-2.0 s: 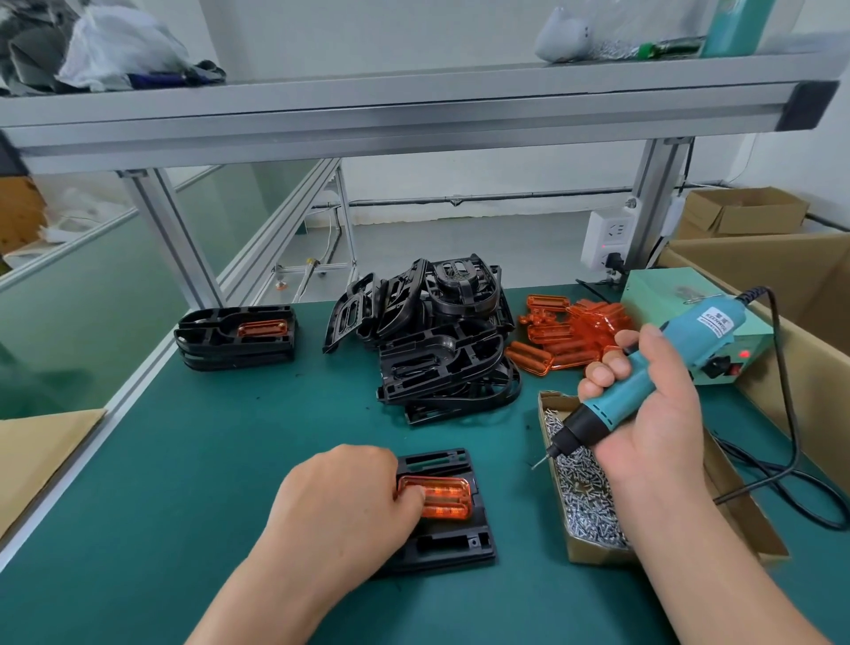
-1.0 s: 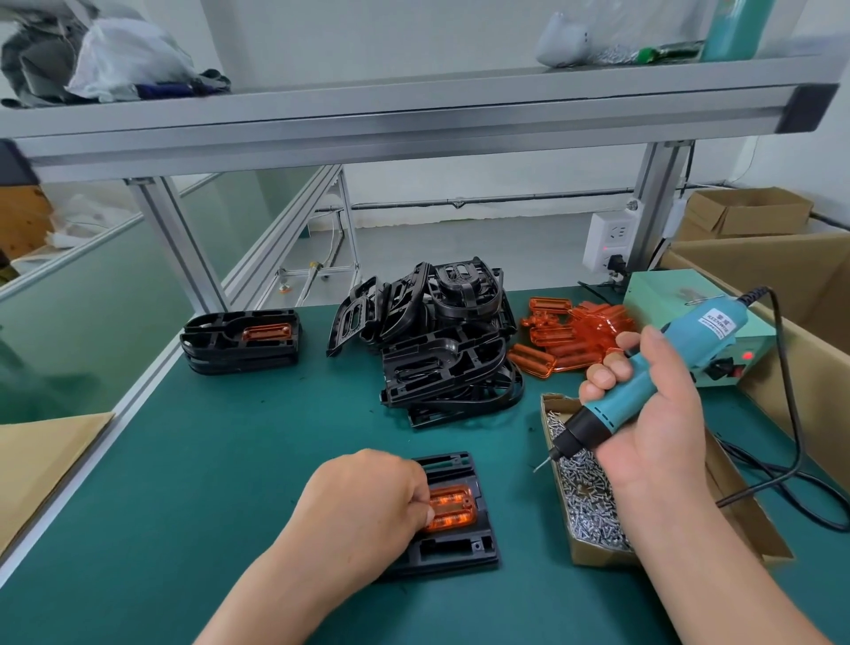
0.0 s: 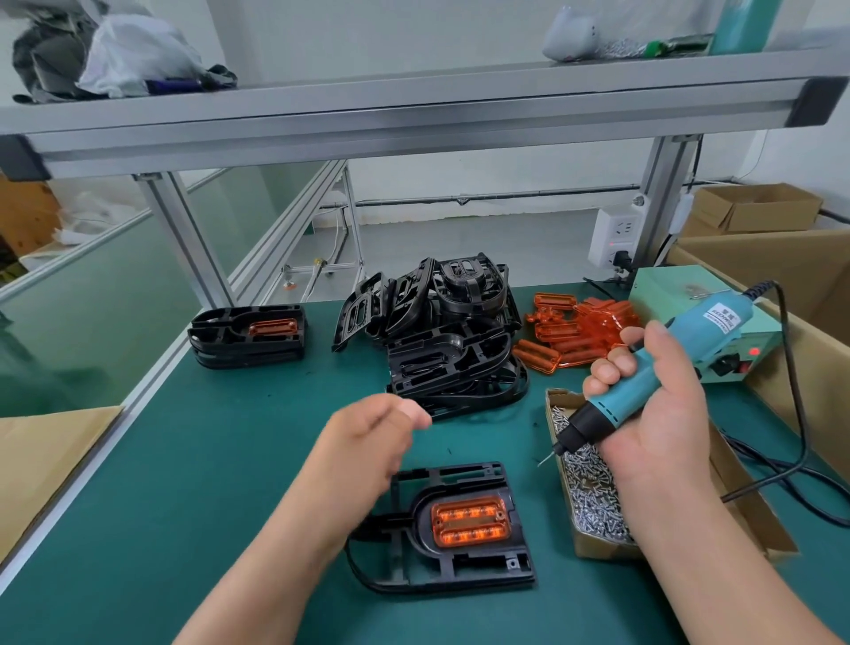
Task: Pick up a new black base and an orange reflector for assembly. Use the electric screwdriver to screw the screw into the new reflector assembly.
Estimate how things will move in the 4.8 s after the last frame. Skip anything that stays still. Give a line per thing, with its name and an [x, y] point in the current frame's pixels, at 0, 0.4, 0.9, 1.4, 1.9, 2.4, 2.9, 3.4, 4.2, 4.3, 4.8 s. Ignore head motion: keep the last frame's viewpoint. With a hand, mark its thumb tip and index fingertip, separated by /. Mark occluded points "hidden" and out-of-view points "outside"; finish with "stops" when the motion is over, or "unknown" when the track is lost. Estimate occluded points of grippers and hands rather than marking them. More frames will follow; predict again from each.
teal electric screwdriver: [656, 370] [656, 369] [654, 369] [651, 367] [655, 368] [652, 373] [644, 373] [619, 373] [638, 373] [633, 371] [621, 372]
left hand: [410, 407]/[424, 425] [350, 412]/[361, 394] [427, 411]/[444, 423] [479, 454]/[481, 460] [488, 482]/[504, 477] [510, 505]/[509, 485] [505, 499]/[512, 484] [498, 490]/[505, 475] [497, 496]/[510, 478] [499, 493]/[509, 473] [499, 488]/[506, 468]
right hand: [641, 326]/[624, 339] [640, 325]/[623, 339] [640, 326]/[621, 338] [635, 326]/[617, 338] [646, 322]/[622, 333] [643, 324]/[617, 335] [634, 326]/[610, 336] [614, 330]/[582, 343] [633, 324]/[603, 339] [633, 321]/[599, 338] [634, 327]/[590, 339]

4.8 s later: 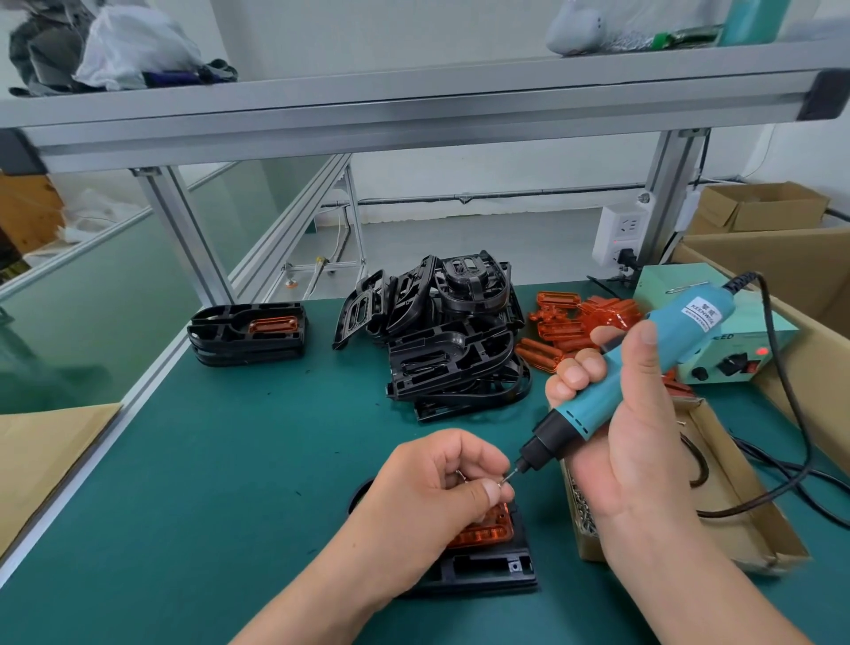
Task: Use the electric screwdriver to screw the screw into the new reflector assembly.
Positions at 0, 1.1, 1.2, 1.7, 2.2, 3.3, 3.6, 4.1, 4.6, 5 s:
teal electric screwdriver: [627, 371] [600, 368] [599, 368] [574, 369] [519, 372] [511, 372] [505, 381] [602, 356] [608, 368] [606, 370]
small silver screw: [501, 483] [502, 514] [501, 515] [497, 518] [497, 519] hidden hidden hidden [500, 517] [500, 517]
left hand: [501, 489]/[508, 469] [476, 507]/[478, 492] [476, 506]/[478, 492] [473, 503]/[473, 493] [470, 506]/[467, 495] [469, 506]/[468, 497] [468, 507]/[465, 498] [471, 494]/[470, 483] [419, 435]/[443, 424] [441, 418]/[450, 442]
right hand: [641, 325]/[596, 337] [568, 340]/[557, 353] [565, 343]/[556, 354] [531, 363]/[519, 362] [467, 390]/[466, 389] [451, 403]/[471, 416] [448, 418]/[447, 407] [565, 330]/[551, 342] [587, 328]/[569, 342] [589, 329]/[569, 343]

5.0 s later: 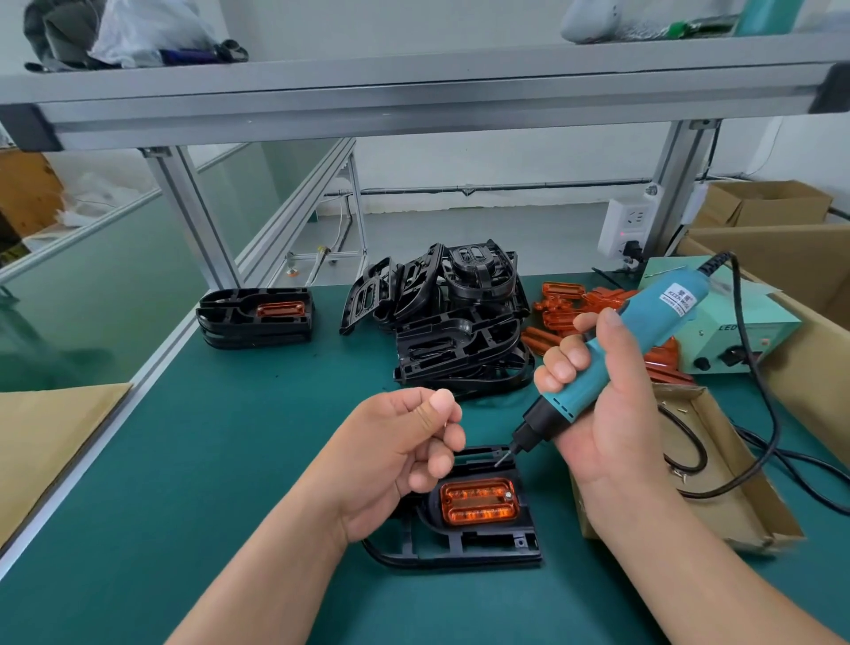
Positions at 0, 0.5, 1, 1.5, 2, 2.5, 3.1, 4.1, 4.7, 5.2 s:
teal electric screwdriver: [614, 355] [616, 352] [640, 348] [634, 351] [629, 350] [621, 359] [548, 345] [488, 352] [429, 360] [453, 358]
small silver screw: hidden hidden hidden [500, 460] [499, 459] [493, 464] [449, 481] hidden hidden hidden
left hand: [451, 399]/[459, 422] [465, 418]/[487, 438] [480, 462]/[493, 455] [490, 461]/[503, 455] [487, 464]/[498, 457] [457, 434]/[479, 439] [428, 453]/[425, 443] [436, 467]/[419, 445] [418, 460]/[412, 453] [427, 466]/[409, 462]
right hand: [599, 315]/[578, 328] [601, 312]/[582, 325] [644, 298]/[615, 312] [635, 305]/[605, 319] [626, 305]/[596, 319] [633, 308]/[594, 326] [518, 308]/[505, 324] [434, 349]/[437, 365] [367, 395]/[390, 404] [394, 397]/[401, 391]

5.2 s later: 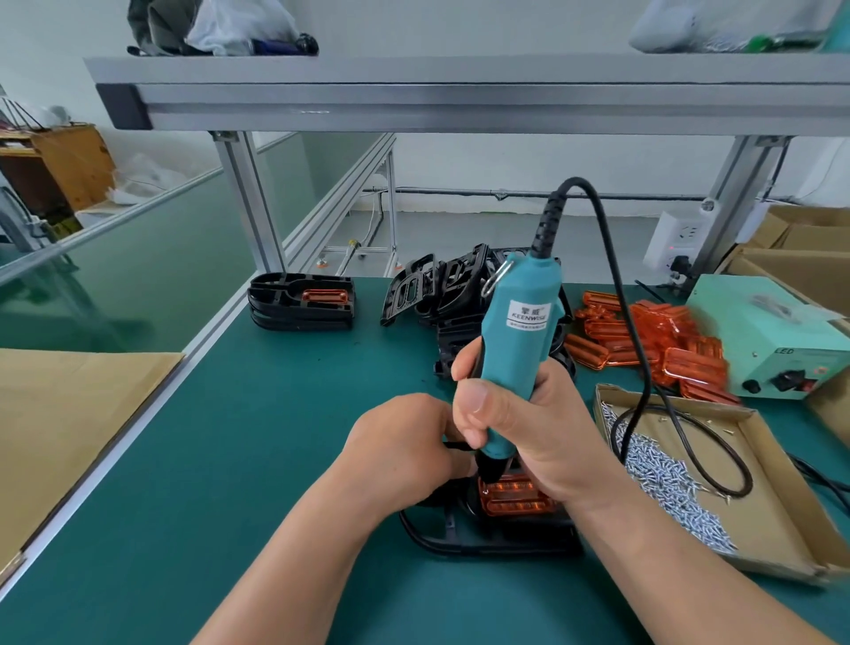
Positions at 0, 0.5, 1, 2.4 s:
teal electric screwdriver: [514, 352] [519, 366] [542, 345] [699, 360]
black plastic base: [486, 504] [487, 510] [490, 514] [354, 407]
orange reflector: [515, 495] [515, 495] [515, 495] [374, 402]
left hand: [468, 459]/[452, 453] [458, 441]/[439, 448] [467, 446]/[449, 450] [336, 370]/[337, 372]
right hand: [456, 385]/[458, 381] [471, 382]/[454, 379] [485, 356]/[468, 350] [711, 309]/[679, 323]

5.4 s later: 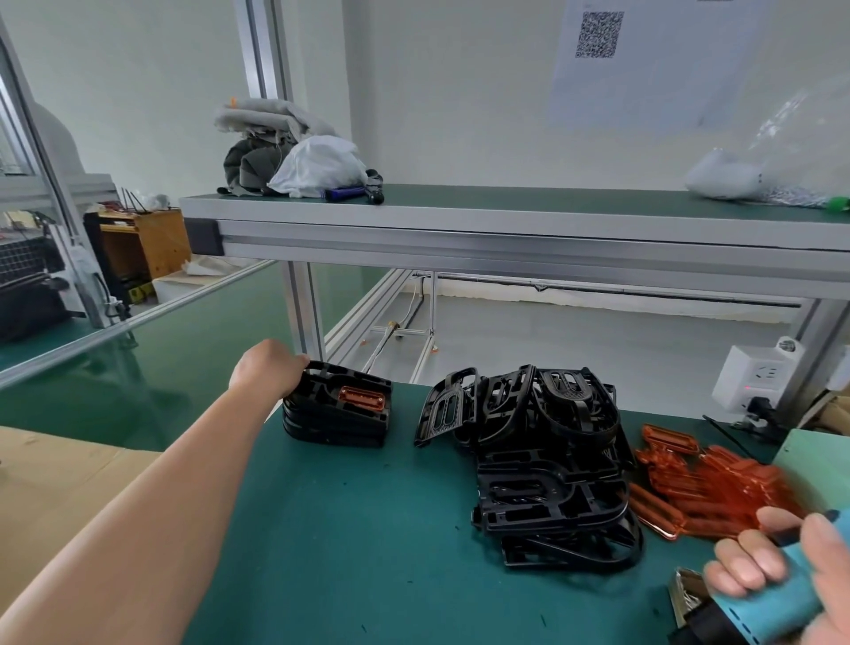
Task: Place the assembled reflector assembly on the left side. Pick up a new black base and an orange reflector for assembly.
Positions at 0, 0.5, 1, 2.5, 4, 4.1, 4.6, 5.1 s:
teal electric screwdriver: hidden [802, 584] [814, 580] outside outside outside outside outside
black plastic base: [446, 406] [446, 406] [452, 405] [436, 546] outside outside outside outside
orange reflector: [653, 511] [653, 511] [653, 511] [653, 511] [653, 511] [653, 511] [653, 511] [626, 539]
left hand: [298, 357]/[282, 381] [286, 347]/[281, 371] [427, 443]/[426, 441] [402, 473]/[441, 477] outside/[512, 643] outside [677, 525]/[669, 528] [657, 500]/[665, 514]

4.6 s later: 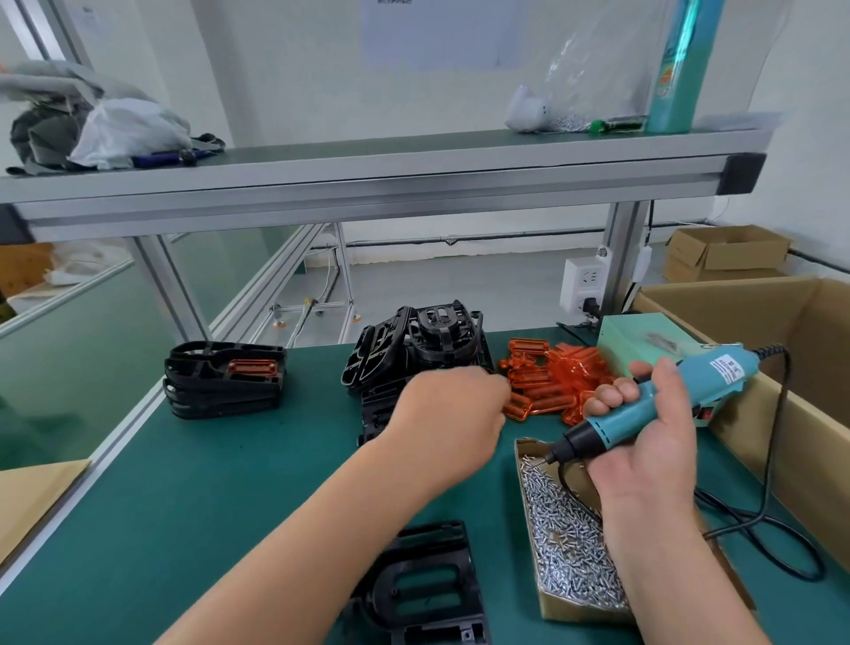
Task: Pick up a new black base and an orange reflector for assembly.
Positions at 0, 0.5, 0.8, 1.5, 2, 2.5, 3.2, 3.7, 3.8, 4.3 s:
teal electric screwdriver: [655, 403] [661, 403] [659, 405] [641, 404] [619, 402] [616, 403] stops
orange reflector: [517, 404] [490, 428] [470, 445] [407, 500] [387, 524] [385, 540] [430, 587] [426, 581] stops
left hand: [497, 400]/[495, 405] [506, 392]/[511, 401] [518, 385]/[520, 394] [409, 455]/[397, 485] [389, 480]/[346, 489] [410, 487]/[356, 515] [463, 546]/[434, 545] [411, 563]/[415, 548] [418, 576]/[428, 546] [427, 581]/[421, 551]
right hand: [657, 356]/[634, 370] [663, 359]/[642, 372] [661, 360]/[638, 373] [637, 359]/[620, 372] [612, 363]/[595, 378] [608, 363]/[590, 378] [604, 362]/[588, 377] stops

